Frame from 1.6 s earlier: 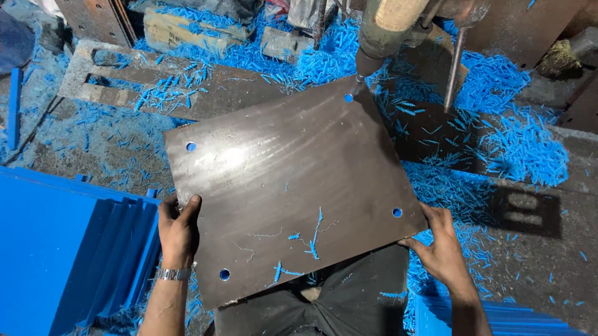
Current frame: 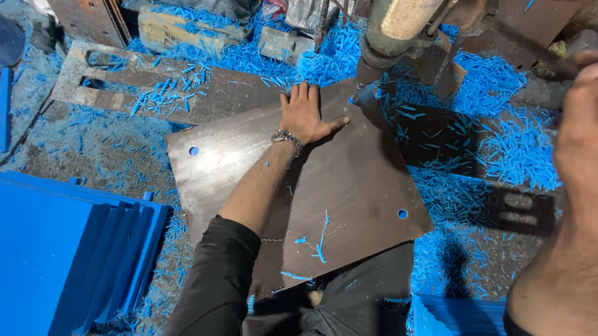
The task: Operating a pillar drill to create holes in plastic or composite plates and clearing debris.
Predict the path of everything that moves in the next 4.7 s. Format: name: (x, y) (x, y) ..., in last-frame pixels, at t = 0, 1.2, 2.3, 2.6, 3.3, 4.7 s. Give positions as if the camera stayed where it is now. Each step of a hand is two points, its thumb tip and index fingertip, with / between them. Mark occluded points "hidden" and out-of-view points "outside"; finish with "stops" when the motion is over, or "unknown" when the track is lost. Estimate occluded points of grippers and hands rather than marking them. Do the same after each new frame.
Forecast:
drill feed lever with black knob: (537, 50) (511, 92) (487, 97) (487, 98) (477, 93) (464, 94)
right hand: (590, 80)/(574, 61) (515, 125)/(533, 123) (481, 144)/(496, 143) (480, 143)/(493, 142) (469, 142)/(482, 140) (449, 141)/(460, 143)

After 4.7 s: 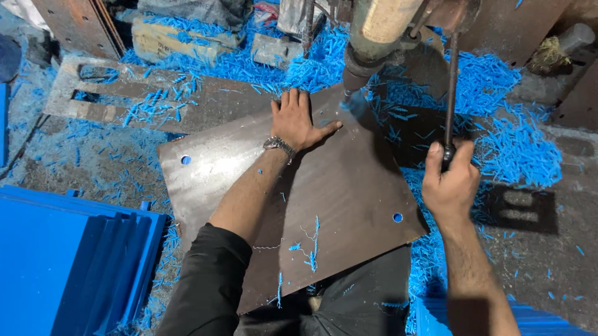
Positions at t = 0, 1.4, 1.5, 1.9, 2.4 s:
drill feed lever with black knob: (451, 99) (441, 96) (440, 94) stops
right hand: (437, 147)/(447, 149) (420, 142)/(433, 143) (417, 141)/(433, 141) (414, 137)/(429, 136) (414, 134)/(429, 133)

